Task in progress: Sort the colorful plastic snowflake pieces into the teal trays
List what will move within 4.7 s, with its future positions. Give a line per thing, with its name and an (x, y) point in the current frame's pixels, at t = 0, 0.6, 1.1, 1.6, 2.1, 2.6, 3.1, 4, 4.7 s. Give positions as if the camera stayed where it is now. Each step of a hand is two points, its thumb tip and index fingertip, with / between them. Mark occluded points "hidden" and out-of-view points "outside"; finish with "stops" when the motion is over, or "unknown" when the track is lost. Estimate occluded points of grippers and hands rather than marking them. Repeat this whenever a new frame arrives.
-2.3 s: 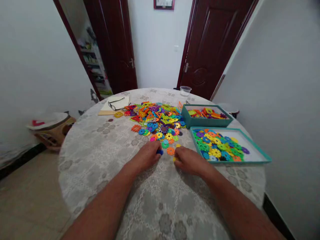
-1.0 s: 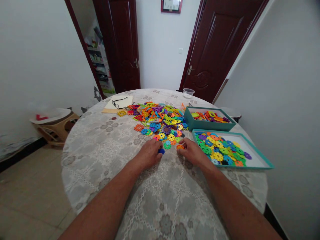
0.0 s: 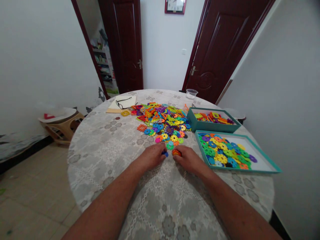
orange snowflake piece: (176, 153) (174, 153) (196, 138) hidden hidden hidden hidden hidden hidden
purple square piece: hidden hidden hidden hidden (166, 131) (171, 145) (169, 148) (171, 147) (219, 117)
left hand: (164, 157)/(166, 154) (167, 158)/(168, 156) (163, 144)/(164, 143) (162, 150)/(165, 144) (162, 150)/(164, 141) (167, 155)/(166, 153) (167, 153)/(168, 150) (168, 143)/(168, 147) (163, 143)/(163, 145)
right hand: (177, 155)/(176, 157) (173, 158)/(170, 154) (192, 140)/(190, 137) (190, 141)/(187, 134) (168, 139)/(171, 132) (172, 157)/(170, 152) (178, 152)/(174, 143) (176, 149)/(173, 144) (217, 117)/(219, 111)

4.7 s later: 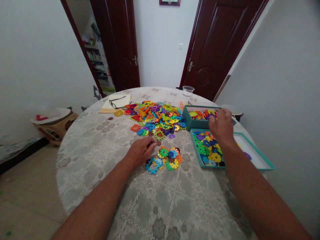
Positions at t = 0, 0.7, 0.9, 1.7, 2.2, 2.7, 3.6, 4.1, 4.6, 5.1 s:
left hand: (156, 144)/(156, 145) (153, 146)/(156, 146) (154, 146)/(158, 145) (160, 157)/(162, 149) (161, 159)/(162, 149) (161, 156)/(167, 145) (159, 146)/(158, 148) (160, 147)/(158, 150) (164, 155)/(166, 155) (166, 154)/(168, 154)
right hand: (211, 116)/(214, 109) (156, 174)/(154, 168) (160, 164)/(157, 163) (184, 146)/(181, 144) (173, 159)/(171, 152) (173, 158)/(168, 148) (164, 162)/(166, 145) (171, 155)/(168, 145) (169, 156)/(165, 148) (176, 153)/(172, 152)

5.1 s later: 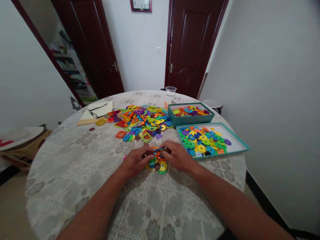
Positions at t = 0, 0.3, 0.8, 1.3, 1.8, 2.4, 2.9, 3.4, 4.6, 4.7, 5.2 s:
handful of colorful snowflake pieces: (158, 151) (195, 129) hidden hidden hidden hidden hidden hidden hidden hidden hidden
orange square frame piece: hidden hidden (149, 148) (143, 142) (132, 140) (140, 145) (143, 145) (152, 154) hidden hidden hidden
yellow toothed plate piece: hidden hidden hidden hidden hidden (151, 157) (163, 145) (157, 150) (192, 115) stops
green snowflake piece: hidden hidden (151, 160) (151, 160) (150, 165) (151, 173) (151, 173) (151, 173) (151, 173) (153, 173) (154, 153)
left hand: (153, 156)/(155, 155) (150, 155)/(152, 148) (149, 151)/(150, 149) (143, 144)/(143, 143) (130, 139)/(131, 135) (137, 144)/(139, 139) (141, 145)/(142, 141) (151, 154)/(152, 149) (138, 147)/(138, 149) (135, 147)/(135, 148) (139, 166)/(136, 160)
right hand: (162, 152)/(159, 152) (194, 130)/(192, 128) (167, 149)/(163, 149) (162, 153)/(158, 148) (155, 158)/(150, 150) (155, 158)/(153, 160) (166, 142)/(165, 145) (161, 148)/(158, 145) (156, 172)/(158, 148) (155, 175)/(156, 150) (154, 156)/(153, 146)

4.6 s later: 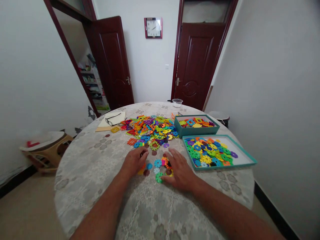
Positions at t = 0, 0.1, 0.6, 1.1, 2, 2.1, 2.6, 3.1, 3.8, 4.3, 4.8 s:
green snowflake piece: (159, 178) (161, 179) (162, 161) (164, 156) (167, 154) (174, 149) hidden hidden hidden hidden hidden
stack of yellow and brown snowflake pieces: (170, 169) (170, 169) (170, 169) (170, 169) (170, 169) (170, 169) (170, 169) (170, 164) (171, 160) (171, 158) (201, 141)
light blue snowflake piece: (158, 163) (158, 163) (158, 163) (158, 156) (159, 158) stops
left hand: (148, 153)/(148, 156) (145, 154)/(145, 154) (148, 172)/(145, 166) (160, 161)/(159, 157) (158, 161)/(160, 153) (160, 161)/(160, 154) (163, 163)/(159, 157) (163, 163)/(161, 153) (163, 163)/(161, 152) (163, 163)/(161, 153) (162, 164)/(161, 158)
right hand: (164, 179)/(166, 156) (162, 182)/(163, 157) (162, 164)/(161, 154) (165, 159)/(161, 157) (167, 157)/(161, 153) (173, 150)/(168, 147) (200, 138)/(198, 133) (171, 173)/(168, 164) (172, 164)/(172, 160) (172, 164)/(171, 157) (203, 142)/(204, 139)

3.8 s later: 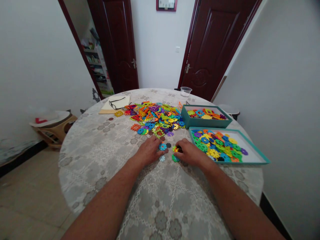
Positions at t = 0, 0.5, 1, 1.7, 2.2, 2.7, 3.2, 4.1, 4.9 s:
stack of yellow and brown snowflake pieces: (177, 149) (177, 148) (212, 133) hidden hidden hidden hidden hidden hidden
green snowflake piece: (175, 158) (175, 158) (175, 158) (175, 158) (170, 154) (172, 150) (171, 148) (168, 150) (194, 135)
light blue snowflake piece: (163, 147) (163, 147) (163, 147) (163, 147) (163, 148) (162, 149) (162, 149) (162, 150) (187, 136)
left hand: (167, 151)/(165, 140) (167, 151)/(165, 141) (166, 152)/(165, 146) (165, 152)/(163, 144) (163, 152)/(164, 142) (162, 154)/(163, 147) unknown
right hand: (176, 153)/(176, 150) (176, 153)/(175, 146) (211, 134)/(213, 132) (177, 163)/(176, 157) (170, 157)/(168, 153) (173, 153)/(169, 145) (172, 152)/(171, 149) (168, 154)/(166, 150) (189, 137)/(189, 135)

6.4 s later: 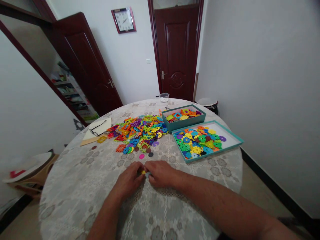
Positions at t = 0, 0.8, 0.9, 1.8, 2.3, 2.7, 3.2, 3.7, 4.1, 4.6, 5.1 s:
lime green square frame piece: hidden (144, 146) (144, 146) (144, 146) (148, 149) (150, 151) (153, 154) (152, 155) (146, 160) (144, 162) (144, 162)
dark purple toothed piece: hidden hidden hidden hidden hidden hidden (154, 159) (152, 160) (153, 159) (153, 150) (151, 139)
left hand: (143, 175)/(144, 172) (146, 173)/(144, 173) (147, 172)/(145, 172) (142, 164)/(141, 157) (145, 145)/(146, 134) (149, 148)/(150, 142) (149, 160)/(153, 155) (145, 161)/(151, 153) (143, 160)/(147, 149) (132, 146)/(134, 149) (135, 146)/(136, 153)
right hand: (151, 177)/(146, 172) (147, 172)/(146, 172) (147, 170)/(145, 170) (180, 132)/(177, 131) (156, 162)/(154, 161) (159, 158)/(159, 159) (157, 158)/(153, 150) (158, 159)/(153, 158) (157, 161)/(156, 161) (156, 156)/(156, 157) (152, 142)/(159, 144)

